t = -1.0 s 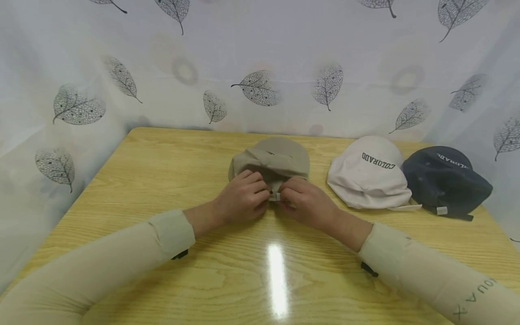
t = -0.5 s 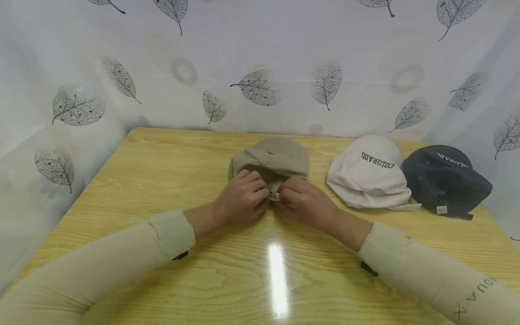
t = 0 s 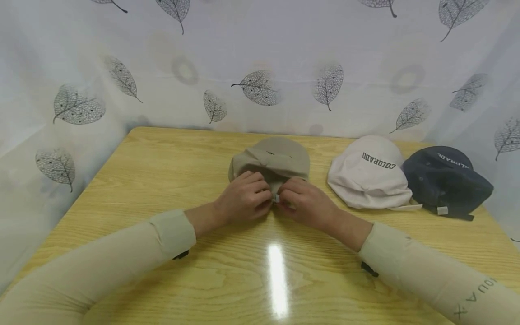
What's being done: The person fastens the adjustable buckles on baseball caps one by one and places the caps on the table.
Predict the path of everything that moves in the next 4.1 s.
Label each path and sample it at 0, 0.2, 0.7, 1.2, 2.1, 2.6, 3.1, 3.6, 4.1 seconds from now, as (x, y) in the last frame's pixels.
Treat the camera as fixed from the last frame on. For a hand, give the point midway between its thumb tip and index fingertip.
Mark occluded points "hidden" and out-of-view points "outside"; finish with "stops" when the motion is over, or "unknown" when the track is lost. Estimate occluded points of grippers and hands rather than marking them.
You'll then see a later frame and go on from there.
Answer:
right hand: (281, 203) (281, 204) (282, 203) (283, 203) (277, 199) (286, 193) (283, 196) (281, 199) (277, 202)

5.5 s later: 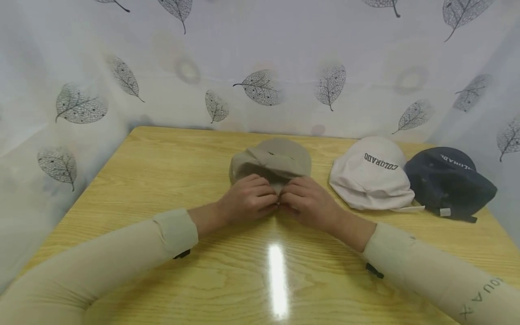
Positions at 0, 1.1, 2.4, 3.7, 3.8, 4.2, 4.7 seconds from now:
right hand: (279, 205) (283, 202) (285, 204) (289, 203) (291, 203) (282, 205) (285, 203)

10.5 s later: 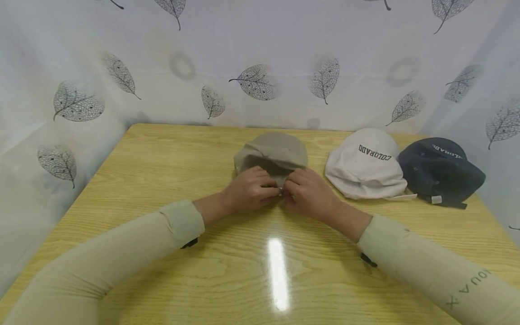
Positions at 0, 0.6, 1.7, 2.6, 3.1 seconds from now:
left hand: (280, 195) (277, 193) (277, 186) (276, 182) (272, 180)

